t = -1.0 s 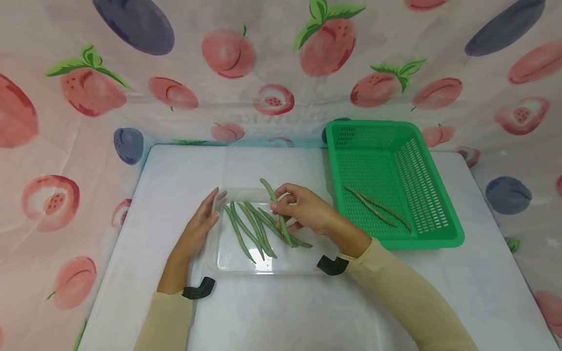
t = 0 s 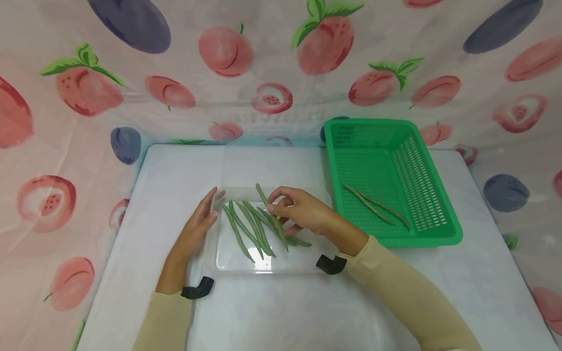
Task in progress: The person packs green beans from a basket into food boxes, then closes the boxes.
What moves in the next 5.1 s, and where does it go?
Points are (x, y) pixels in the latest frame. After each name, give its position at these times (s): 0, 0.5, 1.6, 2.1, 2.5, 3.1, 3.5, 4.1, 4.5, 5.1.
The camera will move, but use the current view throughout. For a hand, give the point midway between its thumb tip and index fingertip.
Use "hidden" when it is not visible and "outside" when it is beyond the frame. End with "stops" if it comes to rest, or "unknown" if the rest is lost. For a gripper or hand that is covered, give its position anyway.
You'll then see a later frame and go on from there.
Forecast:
green bean: (273, 216) (272, 231) stops
green bean: (385, 208) (385, 208) (385, 208) (385, 208) (382, 208) (382, 208) (381, 207) (376, 192) (373, 183) (355, 185)
right hand: (269, 206) (288, 202) (369, 184) (365, 192) (365, 200) (367, 202) (367, 196) (363, 173) (362, 166) (348, 171)

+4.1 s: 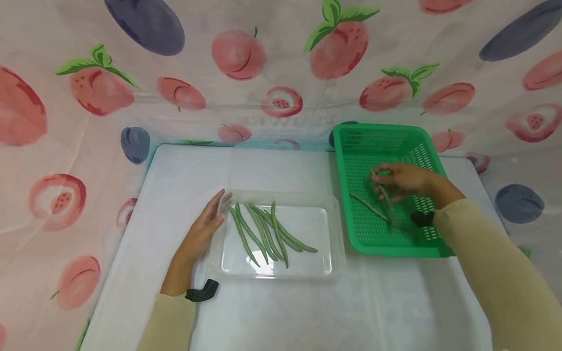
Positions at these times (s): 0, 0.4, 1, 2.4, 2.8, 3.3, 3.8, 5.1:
green bean: (386, 199) (385, 190) (367, 191) (332, 204) (320, 208) (308, 217) (297, 218) (288, 217)
right hand: (372, 178) (372, 171) (357, 177) (325, 195) (313, 203) (300, 211) (290, 211) (281, 209)

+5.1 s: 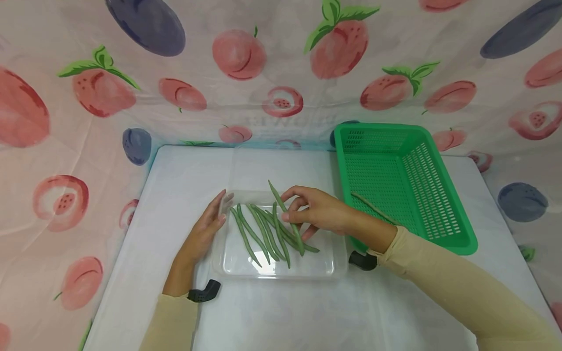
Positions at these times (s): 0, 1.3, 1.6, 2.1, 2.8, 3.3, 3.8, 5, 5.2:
green bean: (290, 216) (275, 244) stops
right hand: (282, 209) (304, 200) (333, 185) (361, 182) (366, 188) (367, 193) (365, 197) (364, 201) (362, 196)

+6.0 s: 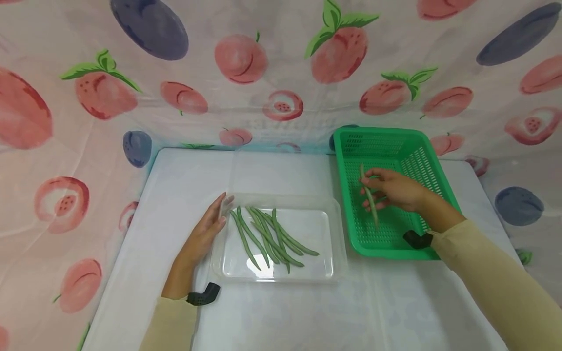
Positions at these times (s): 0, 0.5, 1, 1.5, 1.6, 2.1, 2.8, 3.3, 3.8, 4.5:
green bean: (370, 197) (365, 197) (348, 200) (333, 202) (329, 203) (315, 215) (301, 221) (294, 221) (272, 241) (272, 241)
right hand: (363, 181) (357, 180) (340, 187) (324, 190) (321, 191) (306, 198) (293, 203) (287, 204) (287, 205) (307, 190)

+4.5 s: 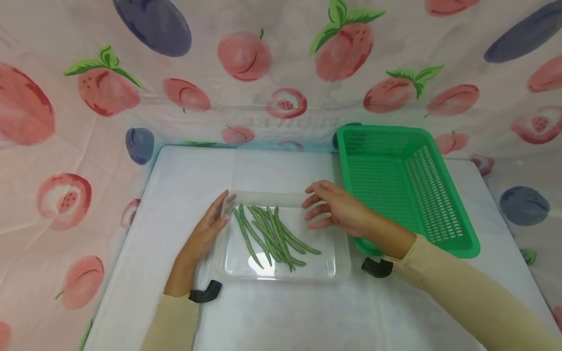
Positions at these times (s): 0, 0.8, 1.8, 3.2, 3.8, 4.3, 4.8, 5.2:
green plastic basket: (401, 191) (408, 190) (433, 190) stops
left hand: (229, 204) (223, 189) (230, 169) (242, 160) (235, 156) unknown
right hand: (310, 189) (339, 180) (339, 174) (326, 151) (338, 141) (349, 148) (348, 167) (343, 190)

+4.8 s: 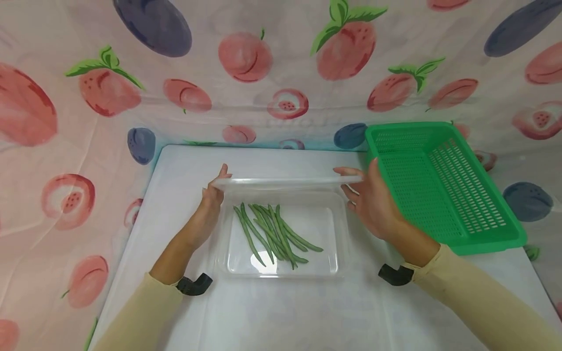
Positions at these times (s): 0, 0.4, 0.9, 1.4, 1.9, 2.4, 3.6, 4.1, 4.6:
clear plastic box with hinged lid: (283, 232) (284, 231) (284, 230) (289, 220) stops
left hand: (224, 178) (229, 196) (233, 215) (240, 205) (244, 214) (246, 217) (252, 219) (277, 241) unknown
right hand: (350, 165) (346, 188) (346, 208) (347, 200) (341, 214) (338, 220) (341, 219) (325, 227) (316, 236)

